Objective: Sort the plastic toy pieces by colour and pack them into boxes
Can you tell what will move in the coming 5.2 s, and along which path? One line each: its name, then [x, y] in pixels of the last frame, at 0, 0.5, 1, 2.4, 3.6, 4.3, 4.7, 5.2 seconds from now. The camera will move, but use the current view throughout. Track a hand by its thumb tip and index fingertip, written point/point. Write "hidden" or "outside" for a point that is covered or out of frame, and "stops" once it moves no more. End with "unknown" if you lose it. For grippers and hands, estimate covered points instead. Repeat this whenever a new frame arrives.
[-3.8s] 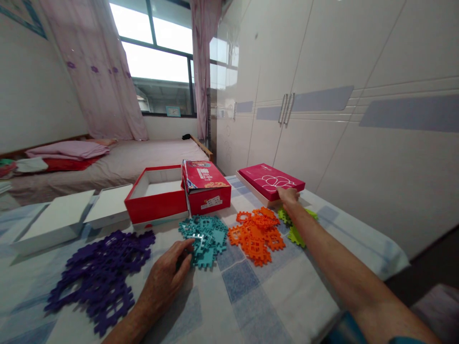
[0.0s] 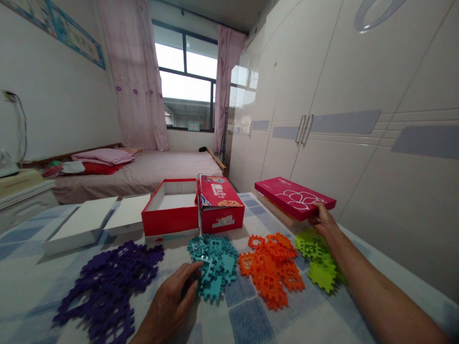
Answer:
flat magenta box lid with flower outline: hidden hidden [288, 198] [289, 198] [288, 197] [309, 211] stops
red printed box with hinged lid: [220, 202] [220, 202] [220, 202] [220, 202] [220, 202] [216, 202] [217, 201] [237, 201]

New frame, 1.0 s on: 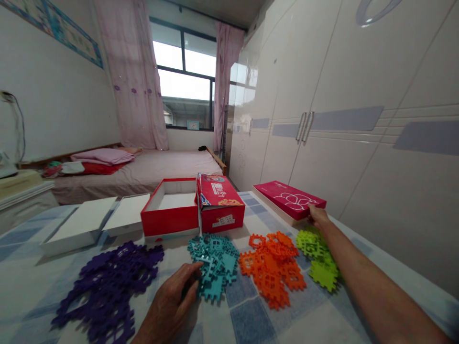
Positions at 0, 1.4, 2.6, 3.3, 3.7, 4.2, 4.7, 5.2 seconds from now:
flat magenta box lid with flower outline: [288, 197] [290, 197] [289, 195] [311, 209] stops
red printed box with hinged lid: [220, 201] [220, 201] [220, 201] [216, 201] [217, 201] [236, 200] [253, 206] [255, 206]
right hand: [306, 205]/[308, 207] [308, 208]/[309, 207] [289, 209]/[291, 200] [219, 207]/[217, 200] [216, 199]/[214, 199] [265, 177]/[263, 179] [299, 178]/[296, 181] [291, 196]/[290, 198]

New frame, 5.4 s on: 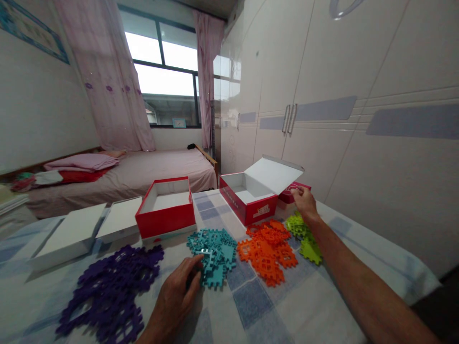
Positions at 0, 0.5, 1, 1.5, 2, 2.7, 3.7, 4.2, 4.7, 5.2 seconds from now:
bunch of lime green toy pieces: [296, 226] [296, 226] [301, 227] [307, 222] [277, 176] [241, 196] stops
bunch of lime green toy pieces: [311, 248] [311, 248] [311, 248] [311, 248] [311, 248] [311, 248] [310, 243] [316, 244] [330, 231] [258, 187]
right hand: [293, 190]/[295, 189] [293, 219]/[299, 214] [295, 222]/[297, 217] [303, 219]/[305, 218] [273, 174]/[275, 175] unknown

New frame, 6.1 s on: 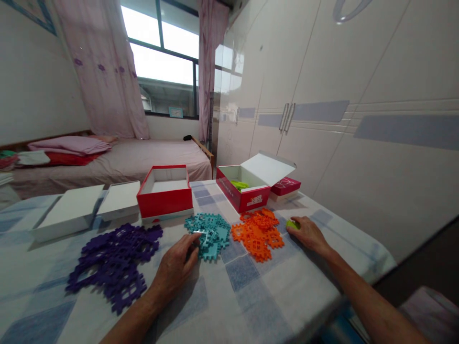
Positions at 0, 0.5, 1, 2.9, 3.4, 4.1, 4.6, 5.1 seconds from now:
single lime green toy piece: [293, 224] [255, 182] hidden hidden hidden hidden hidden hidden
right hand: [288, 225]/[290, 219] [272, 169]/[276, 169] [277, 157]/[277, 160] [231, 174]/[234, 174] [230, 189]/[236, 180] [242, 188]/[243, 182] [239, 206]/[235, 201] [179, 207]/[175, 188]

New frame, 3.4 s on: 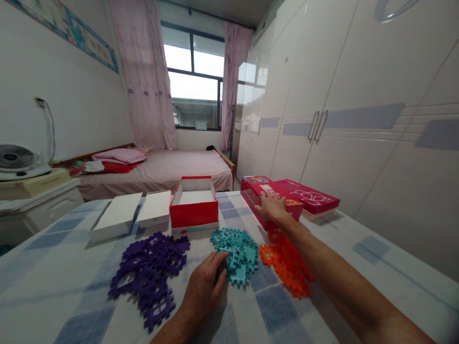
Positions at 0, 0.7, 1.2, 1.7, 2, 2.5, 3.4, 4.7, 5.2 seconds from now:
red printed box with hinged lid: [270, 200] [276, 201] [280, 202] stops
red open box with white interior: [194, 201] [194, 201] [194, 201] [194, 201] [192, 201] [227, 185] [409, 283] [391, 254] [397, 257]
right hand: [256, 204]/[261, 194] [270, 203]/[270, 196] [269, 225]/[263, 219] [207, 221]/[202, 201] [207, 212]/[205, 206] [253, 202]/[248, 195] outside [434, 290]/[427, 285] [407, 277]/[403, 253]

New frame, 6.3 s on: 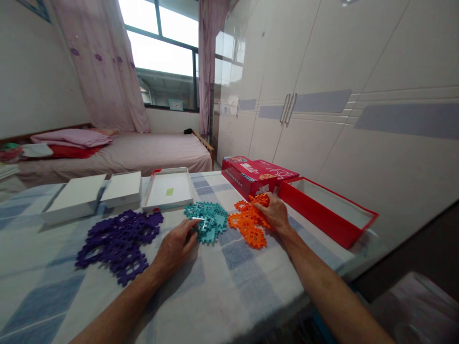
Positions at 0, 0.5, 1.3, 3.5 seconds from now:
bunch of orange toy pieces: [261, 204] [294, 183] [329, 207] [329, 207]
right hand: [255, 203]/[261, 199] [288, 178]/[297, 181] [246, 222]/[249, 204] unknown

